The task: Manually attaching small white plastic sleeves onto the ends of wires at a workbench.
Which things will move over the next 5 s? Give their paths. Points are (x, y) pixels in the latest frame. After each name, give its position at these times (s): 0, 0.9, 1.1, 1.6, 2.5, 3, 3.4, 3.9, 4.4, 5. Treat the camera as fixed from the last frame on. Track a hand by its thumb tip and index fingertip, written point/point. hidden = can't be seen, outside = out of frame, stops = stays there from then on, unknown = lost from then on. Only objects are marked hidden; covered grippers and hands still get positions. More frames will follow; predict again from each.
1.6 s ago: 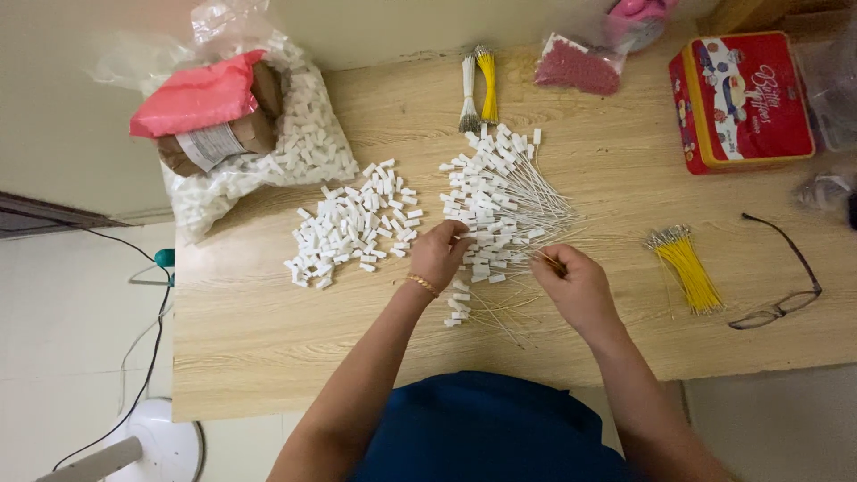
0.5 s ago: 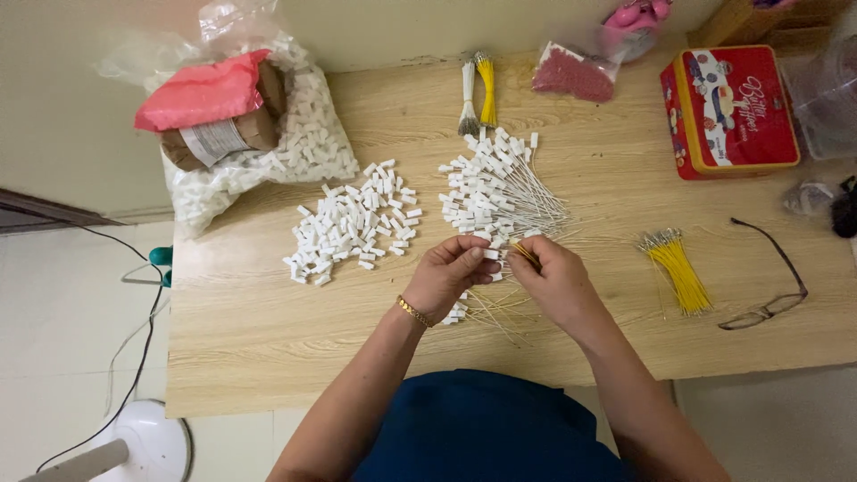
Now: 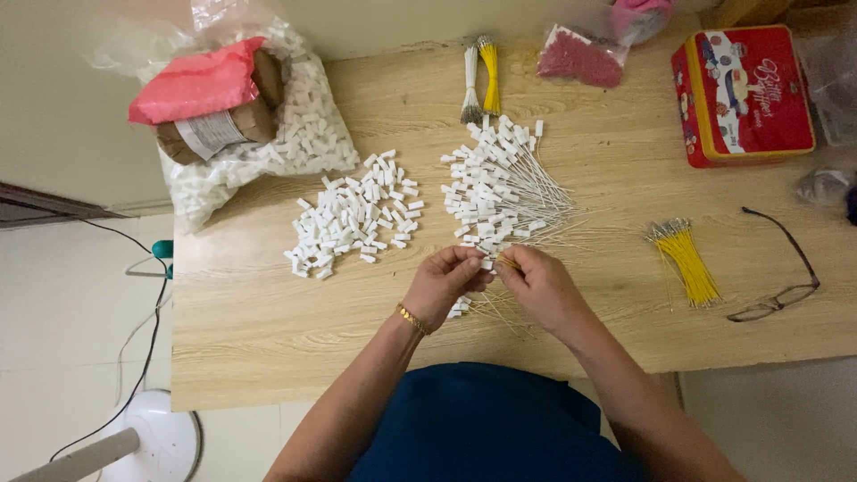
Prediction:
small bunch of yellow wires: (509, 262) (549, 260) (541, 257) (521, 250) (526, 249) (530, 247) (534, 248) (524, 249) (521, 251) (519, 257)
white wire with plastic sleeve: hidden hidden (486, 246) (503, 245) (503, 247) (498, 247) (490, 243) (491, 243) (492, 254) (489, 253)
left hand: (476, 262)/(479, 256) (486, 258)/(482, 246) (485, 252)/(483, 243) (500, 250)/(499, 243) (496, 244)/(497, 247) (484, 241)/(485, 229) (481, 242)/(475, 223) (484, 245)/(481, 229) (483, 254)/(483, 242) (482, 255)/(483, 240)
right hand: (502, 268)/(499, 271) (537, 264)/(538, 261) (532, 264)/(532, 260) (511, 260)/(511, 254) (509, 248)/(508, 244) (517, 254)/(516, 250) (511, 254)/(515, 252) (510, 252)/(513, 247) (509, 262)/(510, 261) (504, 264)/(507, 264)

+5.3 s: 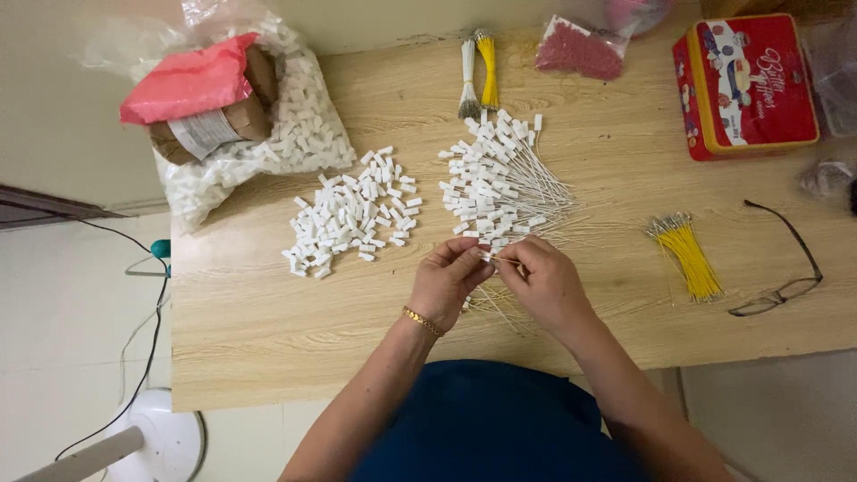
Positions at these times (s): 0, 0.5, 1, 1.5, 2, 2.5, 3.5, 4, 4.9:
small bunch of yellow wires: (510, 262) (511, 262) (536, 254) (559, 248) (557, 229) (555, 224) (531, 238) (527, 244) hidden
white wire with plastic sleeve: (487, 257) (490, 259) (467, 277) hidden hidden hidden hidden hidden hidden
white wire with plastic sleeve: hidden hidden hidden hidden hidden hidden (500, 236) (500, 244) (464, 293)
left hand: (476, 251)/(475, 242) (478, 255)/(476, 247) (469, 290)/(470, 286) (495, 217)/(491, 198) (486, 202)/(486, 196) (491, 227)/(488, 209) (487, 237)/(492, 225) (492, 241)/(496, 230) (470, 303)/(466, 281)
right hand: (500, 265)/(500, 264) (501, 267)/(505, 262) (521, 274)/(511, 266) (556, 255)/(551, 249) (551, 239)/(548, 236) (547, 233)/(549, 228) (521, 242)/(521, 241) (516, 250)/(514, 248) (513, 265)/(515, 256)

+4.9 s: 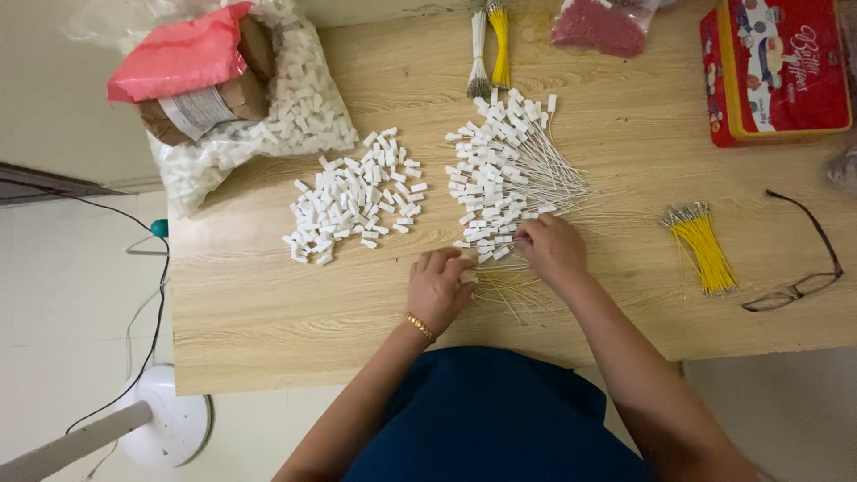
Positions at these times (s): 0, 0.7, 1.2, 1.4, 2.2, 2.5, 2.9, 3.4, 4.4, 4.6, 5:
small bunch of yellow wires: hidden hidden hidden hidden hidden (692, 191) (710, 183) (700, 157) (543, 203) (557, 204) (535, 214)
white wire with plastic sleeve: hidden (461, 242) (462, 238) (462, 236) (463, 228) (456, 228) (454, 229) (477, 220) (506, 212) (499, 210) (502, 219)
left hand: (475, 286)/(470, 263) (462, 247)/(460, 235) (417, 241)/(420, 239) (399, 221)/(397, 209) (462, 234)/(462, 221) (456, 234)/(458, 221) (454, 235)/(456, 223) (480, 233)/(474, 213) (501, 214)/(499, 207) (485, 209)/(485, 199) (488, 213)/(491, 206)
right hand: (519, 247)/(522, 238) (508, 252)/(505, 232) (509, 225)/(511, 215) (545, 211)/(544, 196) (680, 203)/(685, 199) (695, 194)/(697, 192) (709, 190)/(708, 184) (687, 161)/(689, 160) (523, 221)/(519, 211) (534, 217)/(534, 209) (524, 226)/(522, 215)

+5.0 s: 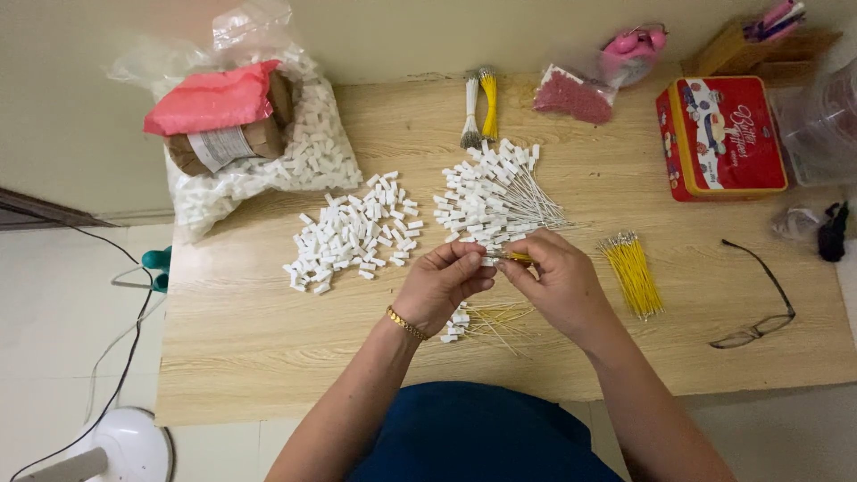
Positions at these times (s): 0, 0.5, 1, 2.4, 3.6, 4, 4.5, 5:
small bunch of yellow wires: (518, 257) (524, 256) (522, 255) (579, 247) (526, 253) (529, 254) (530, 256) (522, 259)
left hand: (476, 256)/(479, 250) (468, 253)/(475, 249) (472, 254)/(478, 250) (494, 270)/(492, 261) (489, 255)/(493, 254) (478, 249)/(483, 245) (476, 250)/(483, 246) (484, 258)/(488, 251)
right hand: (508, 268)/(506, 257) (511, 265)/(510, 257) (512, 270)/(512, 263) (572, 250)/(569, 248) (505, 264)/(504, 260) (513, 262)/(513, 258) (513, 263)/(513, 262) (508, 270)/(510, 271)

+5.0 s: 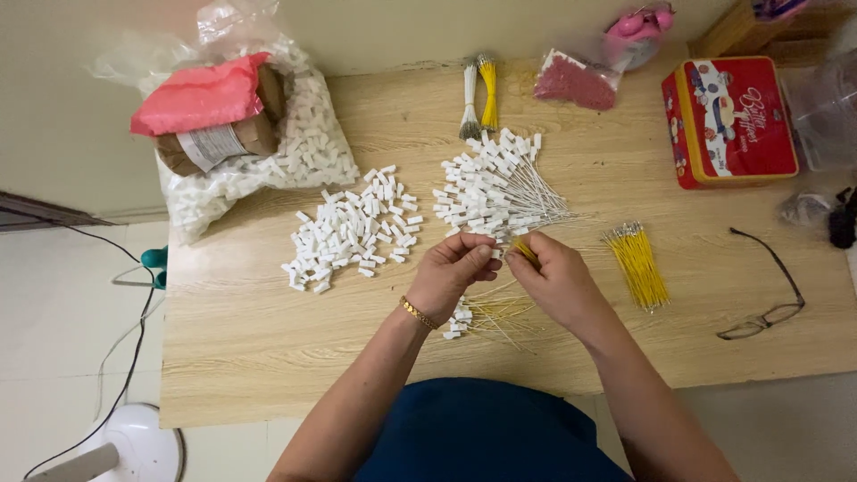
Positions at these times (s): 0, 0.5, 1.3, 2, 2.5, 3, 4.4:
white wire with plastic sleeve: (495, 253) (478, 270) hidden hidden hidden hidden hidden
left hand: (484, 249)/(489, 242) (480, 280)/(476, 274) (480, 264)/(479, 256) (471, 241)/(482, 246) (466, 235)/(481, 245) (474, 238)/(484, 250) (482, 267)/(476, 252)

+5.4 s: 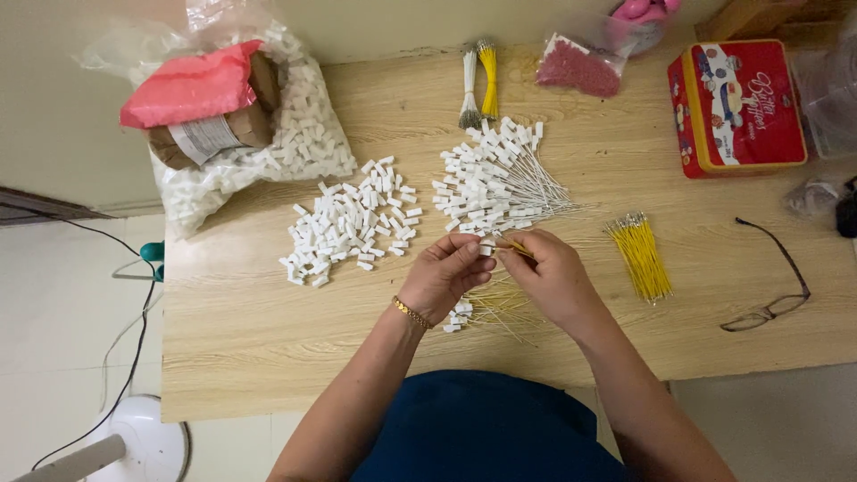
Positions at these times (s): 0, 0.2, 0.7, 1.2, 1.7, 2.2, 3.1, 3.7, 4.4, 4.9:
small bunch of yellow wires: (518, 249) (517, 251) (506, 255) (557, 246) (553, 247) (550, 248) (526, 243) (516, 246) (549, 242) (538, 249)
left hand: (473, 245)/(475, 239) (474, 245)/(477, 239) (477, 259)/(472, 252) (482, 248)/(487, 237) (497, 238)/(498, 237) (491, 236)/(492, 231) (481, 245)/(486, 233) (481, 243)/(488, 237) (475, 253)/(472, 243) (492, 259)/(491, 243)
right hand: (503, 257)/(501, 250) (501, 261)/(503, 253) (502, 267)/(498, 266) (547, 247)/(545, 243) (538, 252)/(538, 246) (532, 252)/(532, 245) (512, 251)/(512, 245) (509, 253)/(507, 250) (538, 243)/(536, 241) (522, 259)/(519, 250)

